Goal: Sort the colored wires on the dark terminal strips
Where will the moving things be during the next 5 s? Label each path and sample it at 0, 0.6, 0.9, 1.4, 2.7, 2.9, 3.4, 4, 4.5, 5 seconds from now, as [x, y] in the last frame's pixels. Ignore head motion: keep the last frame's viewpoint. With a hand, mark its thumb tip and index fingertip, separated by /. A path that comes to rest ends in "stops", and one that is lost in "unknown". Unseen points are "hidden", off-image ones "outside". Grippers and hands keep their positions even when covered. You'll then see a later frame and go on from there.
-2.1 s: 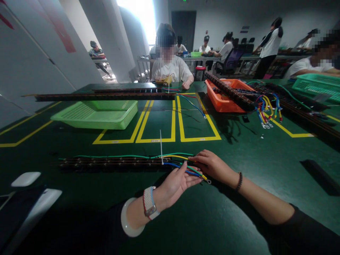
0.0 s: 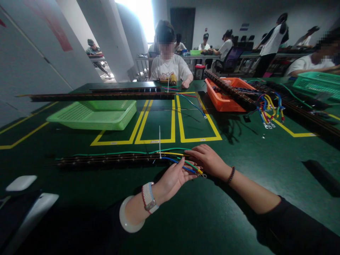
bunch of colored wires with ring terminals: [180, 157] [179, 156] [181, 156] [180, 157] [180, 155] [180, 155] [176, 154] [174, 154] stops
left hand: [186, 158]/[194, 161] [185, 157]/[193, 158] [186, 159]/[193, 163] [183, 158]/[189, 167] [196, 169]/[203, 187] [196, 168]/[203, 186] [198, 170]/[202, 186] [197, 169]/[202, 185] [186, 162]/[195, 162] [181, 156]/[194, 160]
right hand: [191, 160]/[186, 153] [200, 170]/[192, 164] [202, 158]/[196, 152] [197, 167]/[193, 163] [196, 168]/[189, 165] [195, 163]/[189, 157] [176, 166]/[171, 146] [173, 164]/[176, 159] [177, 159]/[184, 159] [181, 158]/[188, 160]

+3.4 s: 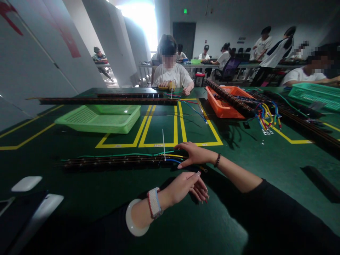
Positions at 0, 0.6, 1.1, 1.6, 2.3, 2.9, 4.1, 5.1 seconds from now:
bunch of colored wires with ring terminals: [180, 157] [177, 157] [177, 159] [177, 158] [174, 160] [184, 166] [184, 164] [184, 161]
left hand: [201, 172]/[206, 189] [201, 172]/[206, 187] [189, 165]/[198, 165] [185, 159]/[197, 163] [183, 160]/[188, 156] [184, 162]/[194, 163] [181, 157]/[193, 164] [187, 161]/[193, 161]
right hand: [180, 169]/[175, 150] [177, 166]/[180, 162] [180, 162]/[187, 163] [185, 161]/[191, 163] [185, 170]/[180, 159] [193, 181]/[197, 176] [194, 154]/[196, 154] [198, 158]/[200, 160]

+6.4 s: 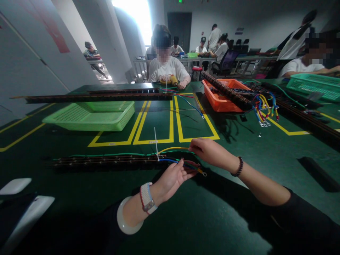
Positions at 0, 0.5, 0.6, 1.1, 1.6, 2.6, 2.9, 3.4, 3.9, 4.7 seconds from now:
left hand: [186, 159]/[193, 161] [186, 161]/[189, 161] [186, 161]/[190, 162] [186, 160]/[190, 163] [185, 158]/[194, 163] [180, 157]/[187, 166] [181, 157]/[187, 166] [183, 157]/[188, 163] [187, 159]/[193, 167] [197, 168]/[197, 179]
right hand: [190, 149]/[192, 151] [191, 156]/[193, 159] [192, 156]/[194, 159] [190, 157]/[192, 160] [200, 169]/[206, 173] [195, 166]/[202, 168] [196, 164]/[205, 167] [191, 179]/[187, 170] [195, 168]/[187, 162] [190, 154]/[186, 145]

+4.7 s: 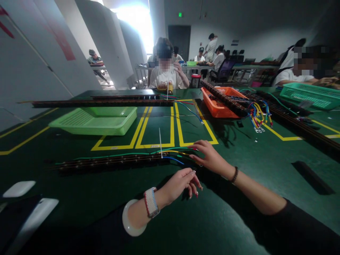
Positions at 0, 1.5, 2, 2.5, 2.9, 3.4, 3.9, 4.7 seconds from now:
bunch of colored wires with ring terminals: [180, 154] [170, 156] [168, 158] [168, 158] [169, 157] [167, 159] [167, 160] [181, 160]
right hand: [191, 158]/[187, 149] [179, 159]/[183, 161] [178, 163]/[179, 163] [177, 159]/[181, 163] [177, 156]/[180, 158] [177, 161]/[176, 160] [181, 167]/[177, 163] [186, 149]/[187, 149]

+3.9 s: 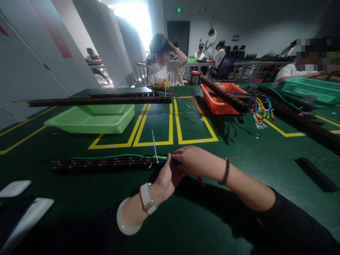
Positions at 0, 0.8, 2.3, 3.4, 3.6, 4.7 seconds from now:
bunch of colored wires with ring terminals: [165, 158] [179, 158] [178, 160] [178, 158] [178, 158] [178, 155]
left hand: [173, 155]/[180, 157] [176, 155]/[184, 156] [177, 153]/[187, 153] [186, 161]/[188, 163] [185, 160]/[190, 163] [181, 155]/[187, 159]
right hand: [179, 164]/[175, 161] [184, 146]/[186, 146] [191, 165]/[193, 163] [191, 159]/[193, 164] [191, 160]/[192, 161] [190, 154]/[194, 158]

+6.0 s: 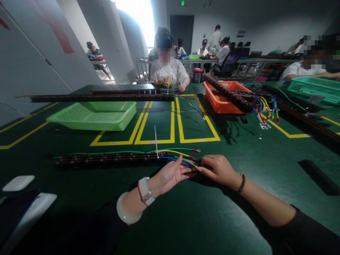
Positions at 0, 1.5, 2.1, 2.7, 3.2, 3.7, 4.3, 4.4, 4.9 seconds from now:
dark terminal strip with white cable tie: [112, 158] [112, 158] [112, 158] [112, 158] [112, 158] [112, 158] [109, 159] [109, 159] [150, 133]
bunch of colored wires with ring terminals: [179, 156] [180, 157] [179, 156] [179, 156] [177, 156] [165, 154] [161, 157] [162, 156] [216, 128]
left hand: [183, 155]/[193, 161] [181, 158]/[188, 164] [188, 162]/[193, 175] [196, 172]/[194, 190] [196, 172]/[193, 192] [196, 175]/[191, 194] stops
right hand: [197, 169]/[204, 169] [196, 180]/[192, 170] [198, 167]/[190, 161] [193, 172]/[186, 166] [199, 155]/[194, 150] [167, 163]/[165, 147] [160, 165]/[160, 152] [159, 166]/[160, 153] [208, 133]/[203, 119]

